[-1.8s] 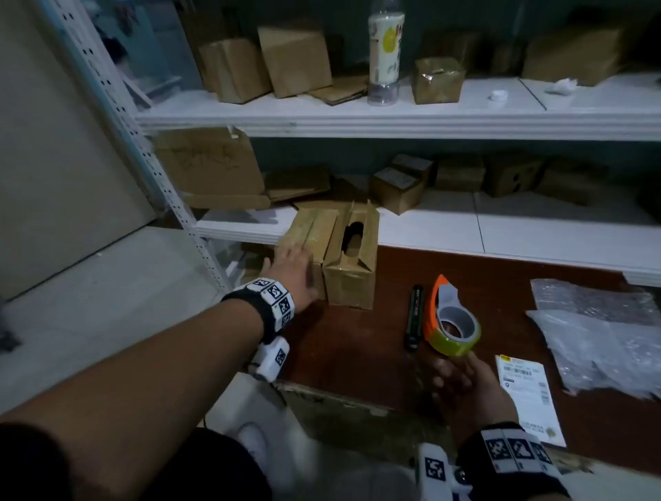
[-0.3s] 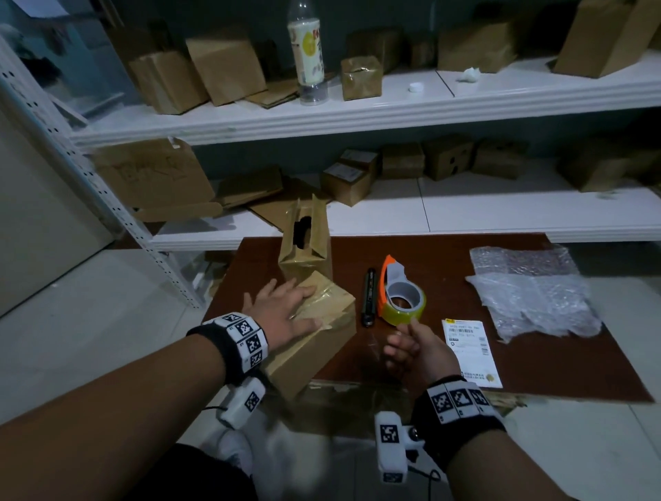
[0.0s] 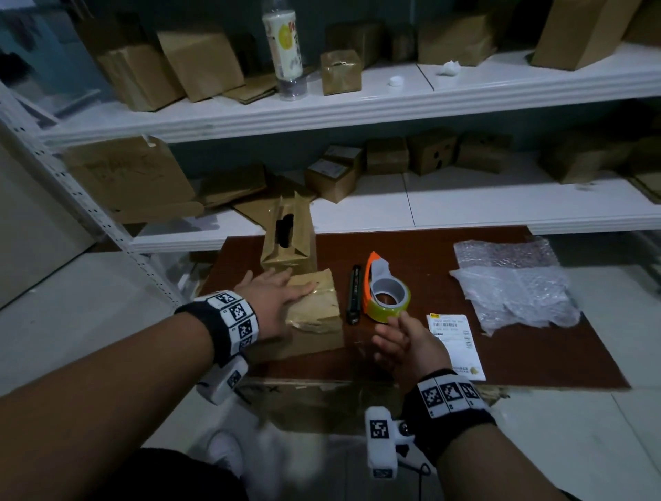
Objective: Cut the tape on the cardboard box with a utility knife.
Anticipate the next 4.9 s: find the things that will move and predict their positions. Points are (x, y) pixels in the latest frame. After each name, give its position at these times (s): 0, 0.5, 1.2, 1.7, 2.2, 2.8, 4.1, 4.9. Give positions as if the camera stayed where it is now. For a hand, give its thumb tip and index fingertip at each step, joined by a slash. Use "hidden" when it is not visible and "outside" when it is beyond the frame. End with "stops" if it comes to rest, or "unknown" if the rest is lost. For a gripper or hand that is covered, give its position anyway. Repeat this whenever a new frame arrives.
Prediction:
taped cardboard box: (297, 315) (279, 304) (279, 304) (279, 304) (279, 304) (280, 305) (303, 310) (308, 310)
dark green utility knife: (354, 293) (354, 293) (354, 293) (373, 309) (388, 315) (379, 302) (268, 281) (285, 285)
orange tape dispenser with yellow tape roll: (385, 290) (387, 291) (424, 292) stops
left hand: (293, 331)/(315, 278) (392, 329)/(386, 287) (433, 313)/(406, 268) (381, 338)/(378, 335) (378, 360)/(364, 344) (225, 287)/(207, 276) (236, 296)/(238, 287) (240, 298)/(237, 284)
right hand: (399, 312)/(384, 320) (452, 309)/(437, 314) (485, 311)/(473, 313) (446, 318)/(438, 323) (378, 325)/(368, 330) (376, 306)/(360, 321) (249, 286)/(261, 276) (269, 291)/(285, 287)

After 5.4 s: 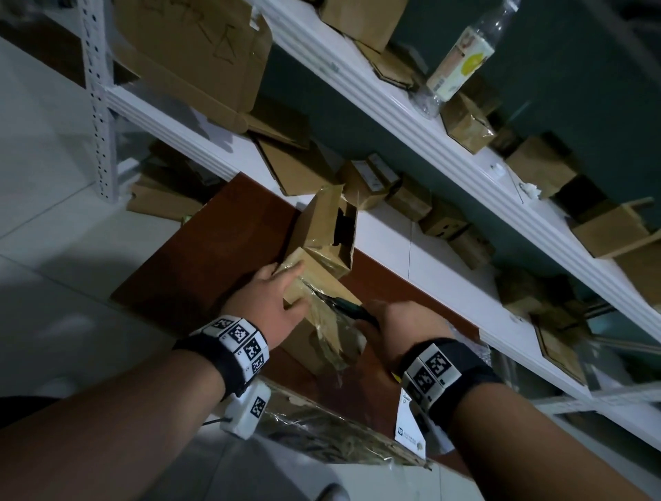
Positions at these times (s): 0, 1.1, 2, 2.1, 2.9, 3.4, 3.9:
taped cardboard box: (318, 312) (319, 313) (308, 306) (310, 308) (296, 302) stops
dark green utility knife: (351, 310) (397, 342) (459, 334) (448, 334) (384, 349) (374, 355) (369, 357)
left hand: (307, 295)/(302, 259) (311, 297)/(303, 260) (298, 292)/(294, 255) (305, 293)/(305, 262) (352, 371)/(332, 318) (352, 369)/(335, 322) (352, 371)/(330, 323)
right hand: (355, 317)/(361, 317) (403, 350)/(406, 343) (458, 354)/(464, 363) (447, 352)/(447, 355) (387, 364)/(386, 371) (378, 368)/(377, 382) (372, 371)/(374, 389)

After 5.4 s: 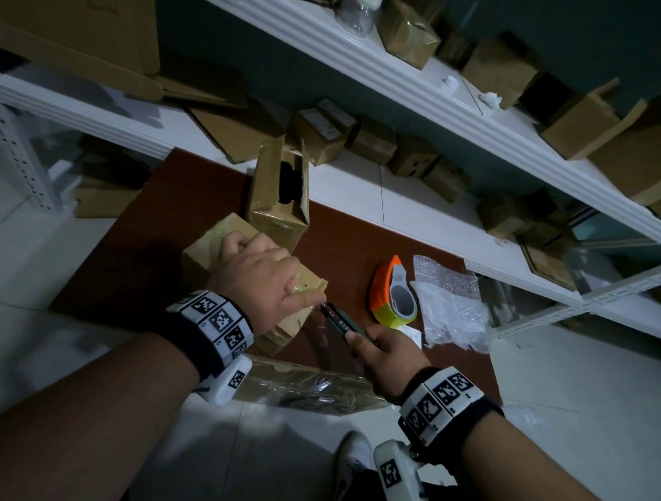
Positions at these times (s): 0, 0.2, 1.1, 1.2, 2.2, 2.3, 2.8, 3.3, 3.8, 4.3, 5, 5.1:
dark green utility knife: (346, 325) (341, 324) (338, 333) (338, 334) (348, 326) (363, 305) (339, 276) (331, 308) (354, 353) (340, 286) (310, 283) (310, 282)
left hand: (328, 293)/(282, 292) (313, 269)/(290, 290) (313, 266)/(289, 283) (313, 266)/(289, 282) (314, 265)/(290, 283) (314, 266)/(291, 284) (287, 350)/(293, 294) (288, 351)/(290, 293) (289, 349)/(289, 293) (283, 355)/(284, 298) (297, 290)/(279, 299) (299, 290)/(282, 299)
right hand: (346, 332)/(356, 350) (345, 337)/(355, 358) (343, 344)/(366, 368) (345, 346)/(368, 370) (348, 343)/(363, 367) (359, 320)/(361, 343) (332, 289)/(337, 301) (330, 318)/(342, 345) (347, 363)/(355, 375) (301, 316)/(333, 286) (301, 299)/(323, 290) (301, 298)/(324, 291)

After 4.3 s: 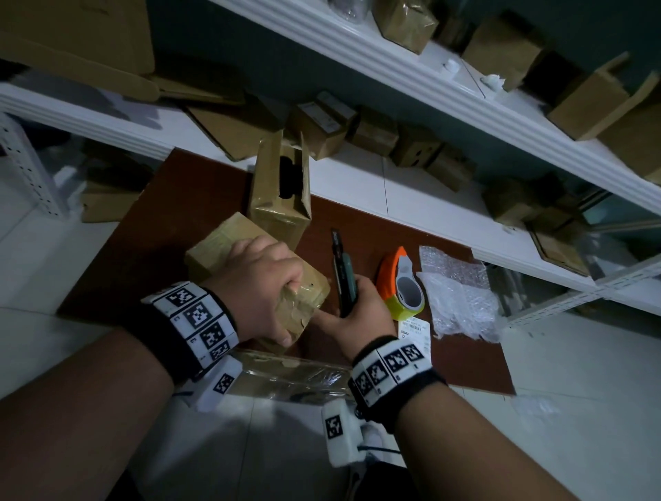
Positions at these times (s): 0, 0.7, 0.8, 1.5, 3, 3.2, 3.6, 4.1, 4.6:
taped cardboard box: (258, 277) (253, 279) (253, 278) (271, 289) (277, 300) (278, 301) (267, 306) (260, 306) (257, 306)
dark green utility knife: (344, 279) (314, 277) (314, 276) (373, 295) (386, 284) (370, 288) (360, 287) (354, 285) (352, 293)
left hand: (289, 350)/(288, 293) (301, 284)/(283, 294) (302, 284)/(285, 294) (255, 241)/(261, 225) (292, 278)/(283, 256) (277, 276)/(278, 266) (259, 263)/(275, 249) (248, 287)/(270, 252) (246, 268)/(264, 258)
right hand: (305, 311)/(337, 279) (305, 293)/(328, 284) (306, 292)/(328, 285) (379, 303)/(363, 328) (367, 288)/(359, 293) (349, 294)/(343, 304) (346, 297)/(338, 304) (313, 310)/(335, 311) (311, 315)/(335, 320)

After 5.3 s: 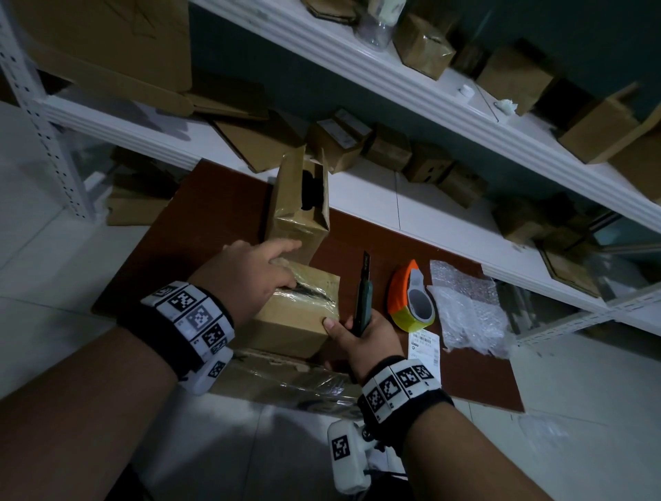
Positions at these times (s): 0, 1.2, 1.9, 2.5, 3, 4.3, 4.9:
taped cardboard box: (281, 307) (281, 303) (286, 301) (292, 301) (294, 299) (280, 282) (280, 281)
dark green utility knife: (364, 302) (324, 304) (367, 312) (371, 306) (381, 306) (364, 319) (367, 319)
left hand: (281, 285)/(293, 291) (280, 289)/(286, 291) (277, 282)/(292, 284) (279, 266)/(297, 267) (286, 267)/(298, 267) (316, 341)/(312, 295) (314, 340)/(312, 295)
right hand: (322, 322)/(345, 329) (327, 309)/(352, 328) (364, 322)/(387, 327) (368, 316)/(389, 317) (379, 314)/(394, 323) (371, 324)/(388, 349) (371, 321)/(395, 341)

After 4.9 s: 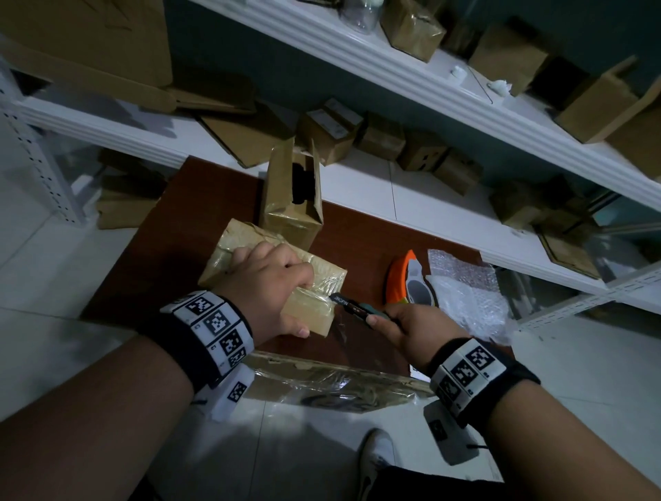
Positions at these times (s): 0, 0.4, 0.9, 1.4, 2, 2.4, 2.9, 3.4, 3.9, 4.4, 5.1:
taped cardboard box: (273, 279) (274, 276) (284, 273) (292, 298) (270, 298) (287, 310) (290, 307) (293, 308) (295, 307) (299, 306) (306, 309)
dark green utility knife: (365, 313) (354, 326) (389, 298) (364, 275) (369, 258) (374, 315) (369, 318) (393, 311) (400, 296) (417, 305) (399, 336)
left hand: (311, 337)/(307, 291) (314, 333)/(307, 292) (320, 304)/(315, 261) (267, 281)/(267, 286) (279, 292)/(281, 265) (298, 291)/(306, 272) (304, 276)/(301, 275) (303, 270)/(300, 272) (307, 290)/(299, 271) (313, 295)/(303, 272) (313, 299)/(307, 273)
right hand: (368, 316)/(394, 335) (350, 326)/(378, 344) (390, 308)/(400, 339) (352, 279)/(347, 290) (357, 267)/(364, 285) (363, 321)/(378, 330) (369, 331)/(391, 331) (387, 317)/(408, 319) (389, 311)/(390, 311) (400, 338)/(401, 318) (393, 347)/(408, 353)

